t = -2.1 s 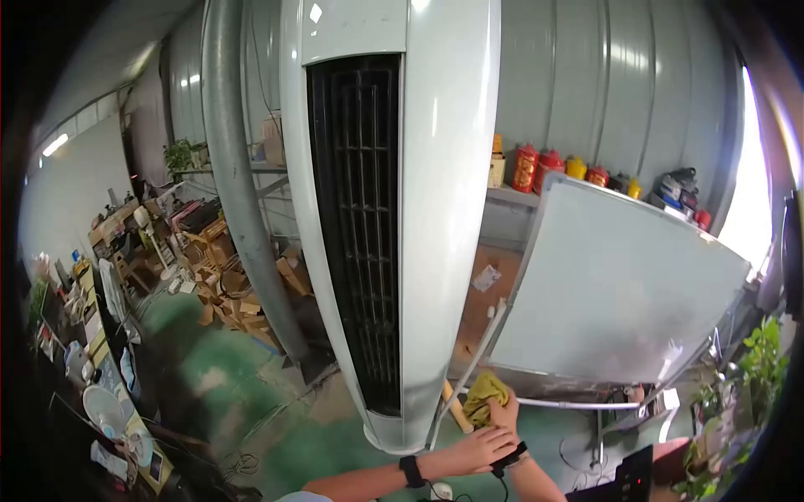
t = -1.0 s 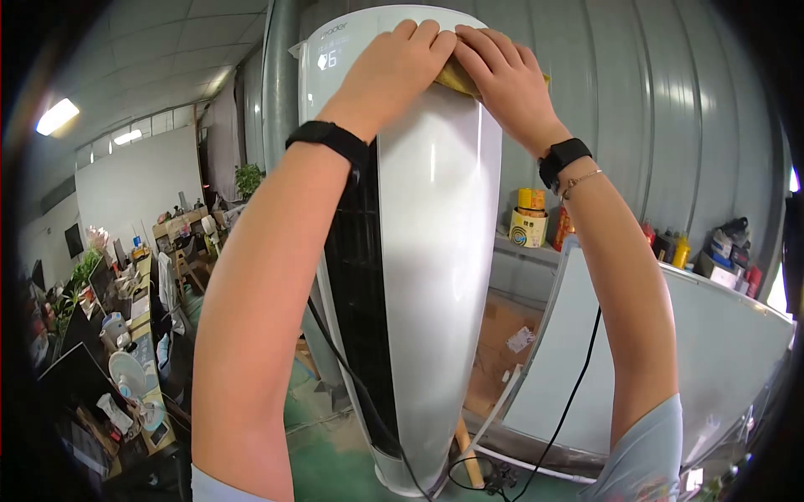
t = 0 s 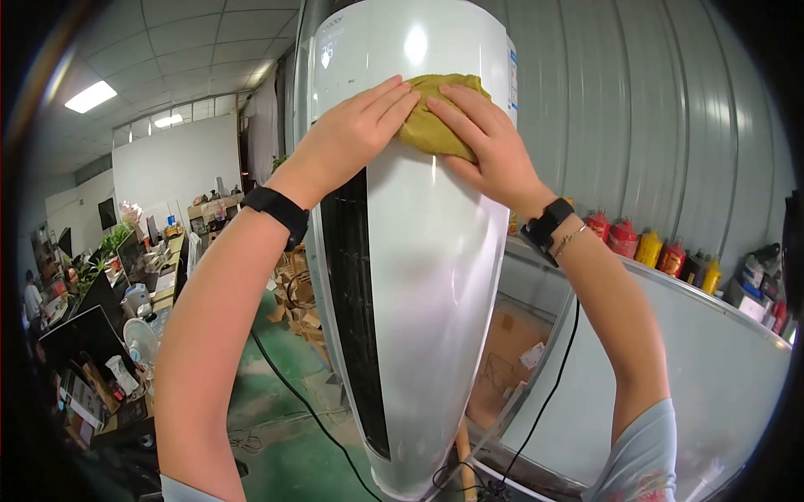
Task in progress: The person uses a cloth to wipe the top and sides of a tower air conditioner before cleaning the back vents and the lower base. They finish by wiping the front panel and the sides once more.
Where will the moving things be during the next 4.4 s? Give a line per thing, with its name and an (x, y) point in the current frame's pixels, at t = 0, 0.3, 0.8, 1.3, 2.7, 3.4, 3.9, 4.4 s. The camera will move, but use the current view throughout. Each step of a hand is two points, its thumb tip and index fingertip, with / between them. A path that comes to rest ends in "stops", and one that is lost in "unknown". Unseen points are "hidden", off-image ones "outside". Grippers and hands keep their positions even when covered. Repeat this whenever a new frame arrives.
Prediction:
yellow-green cleaning cloth: (438, 115) (441, 166) (436, 227) (431, 348) (448, 18) (517, 111) (496, 261) (477, 288)
left hand: (382, 121)/(414, 92) (384, 168)/(419, 141) (395, 253)/(419, 206) (400, 372)/(410, 344) (412, 22)/outside (500, 107)/(501, 76) (476, 274)/(495, 240) (445, 305)/(475, 274)
right hand: (447, 155)/(429, 101) (450, 208)/(433, 155) (441, 264)/(429, 220) (434, 373)/(419, 356) (453, 30)/outside (503, 124)/(518, 88) (481, 283)/(502, 245) (480, 307)/(480, 267)

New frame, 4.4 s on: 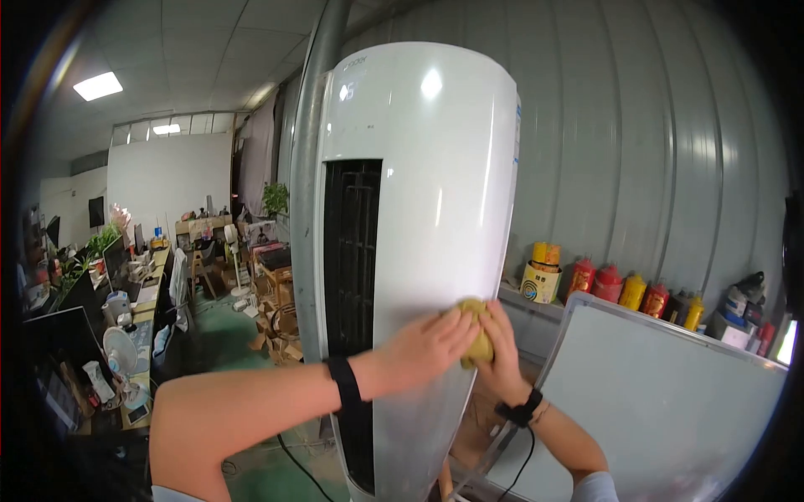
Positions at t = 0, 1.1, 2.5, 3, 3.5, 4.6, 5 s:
yellow-green cleaning cloth: (476, 334) (410, 446) (440, 463) (409, 472) (460, 365) (553, 181) (523, 237)
left hand: (447, 350)/(477, 322) (391, 459)/(399, 450) (417, 471)/(428, 460) (389, 477)/(398, 465) (430, 368)/(456, 359) (541, 179)/(559, 170) (510, 262)/(521, 248)
right hand: (477, 351)/(480, 314) (425, 460)/(408, 448) (441, 477)/(440, 455) (419, 483)/(421, 464) (468, 384)/(475, 366) (546, 191)/(565, 162) (500, 265)/(518, 238)

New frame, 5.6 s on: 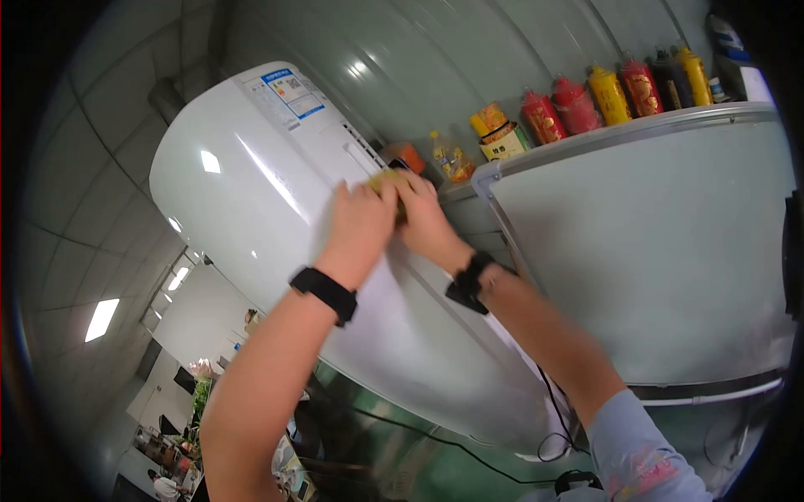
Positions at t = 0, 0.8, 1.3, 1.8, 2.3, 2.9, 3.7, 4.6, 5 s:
yellow-green cleaning cloth: (388, 187) (510, 347) (438, 276) (426, 297) (513, 410) (448, 279) (503, 341) (523, 352) (470, 279)
left hand: (374, 212)/(379, 193) (509, 375)/(507, 360) (427, 315)/(429, 286) (412, 353)/(411, 319) (504, 434)/(508, 417) (450, 332)/(450, 306) (497, 383)/(497, 363) (516, 385)/(516, 369) (466, 326)/(464, 301)
right hand: (397, 216)/(381, 179) (510, 373)/(505, 357) (442, 315)/(434, 276) (429, 351)/(419, 311) (507, 432)/(511, 410) (453, 334)/(444, 295) (493, 373)/(493, 346) (512, 379)/(512, 362) (465, 326)/(458, 290)

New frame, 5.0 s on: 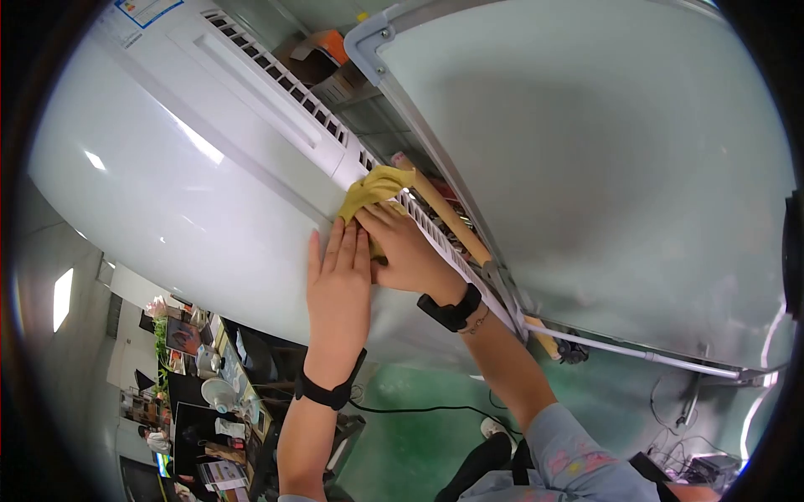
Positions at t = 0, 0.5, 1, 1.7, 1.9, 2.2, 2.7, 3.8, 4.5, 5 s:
yellow-green cleaning cloth: (371, 198) (441, 255) (383, 205) (266, 137) (218, 108) (154, 44) (212, 68) (239, 84) (239, 111) (304, 145)
left hand: (361, 266)/(359, 231) (435, 299)/(435, 277) (371, 260)/(370, 228) (269, 234)/(248, 180) (221, 194)/(194, 143) (165, 110)/(134, 70) (228, 161)/(197, 98) (223, 151)/(224, 124) (213, 149)/(212, 117) (284, 191)/(281, 162)
right hand: (367, 261)/(355, 213) (433, 294)/(432, 271) (376, 246)/(368, 211) (274, 183)/(282, 128) (215, 145)/(225, 91) (147, 73)/(153, 33) (213, 106)/(207, 61) (242, 114)/(237, 70) (218, 119)/(224, 91) (300, 160)/(293, 119)

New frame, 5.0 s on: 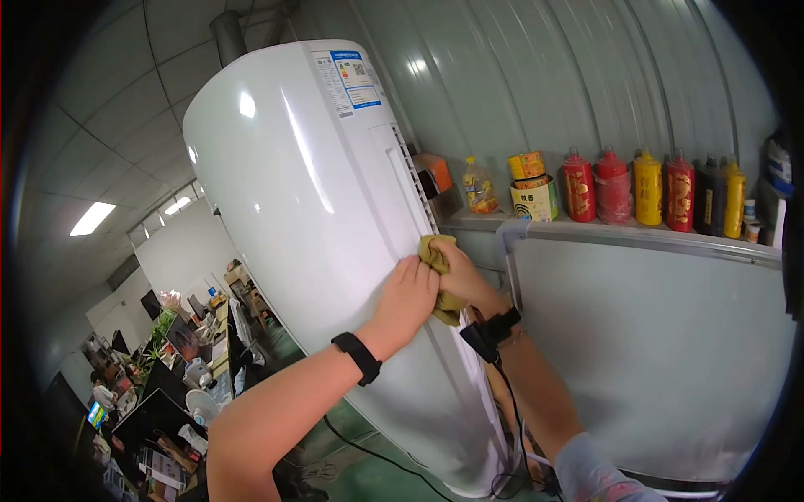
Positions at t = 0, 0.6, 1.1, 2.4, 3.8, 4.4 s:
yellow-green cleaning cloth: (438, 266) (422, 233) (470, 339) (478, 368) (479, 354) (484, 375)
left hand: (420, 291)/(426, 272) (399, 257)/(408, 245) (452, 364)/(458, 356) (468, 393)/(471, 383) (468, 391)/(470, 385) (477, 400)/(480, 393)
right hand: (429, 274)/(429, 242) (413, 245)/(416, 210) (453, 364)/(459, 338) (468, 382)/(474, 363) (466, 384)/(469, 369) (479, 397)/(481, 377)

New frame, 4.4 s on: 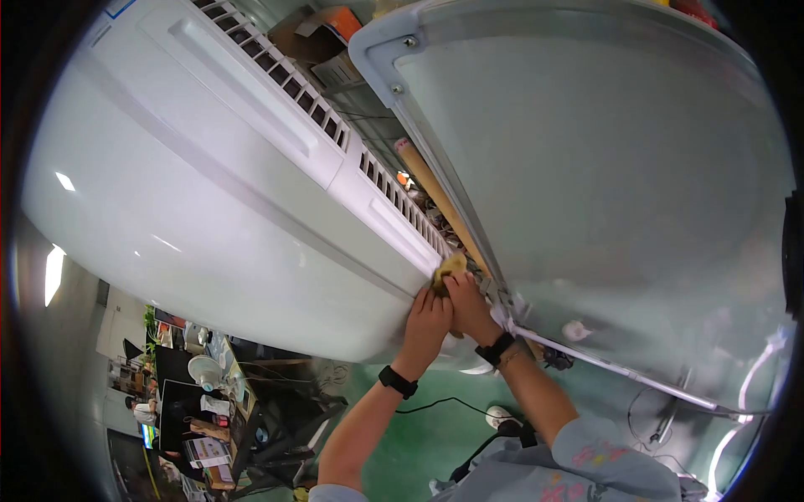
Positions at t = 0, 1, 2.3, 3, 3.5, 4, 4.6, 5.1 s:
yellow-green cleaning cloth: (446, 275) (449, 293) (450, 263) (475, 303) (460, 297) (469, 307) (461, 296) (474, 315)
left hand: (442, 313)/(443, 303) (449, 319)/(449, 316) (445, 322)/(445, 301) (473, 338)/(473, 322) (473, 335)/(467, 309) (479, 339)/(475, 313) (481, 333)/(476, 305) (481, 356)/(476, 332)
right hand: (445, 303)/(443, 276) (446, 312)/(454, 282) (437, 304)/(442, 276) (469, 323)/(473, 305) (458, 311)/(459, 290) (465, 316)/(468, 298) (457, 309)/(458, 287) (476, 330)/(475, 305)

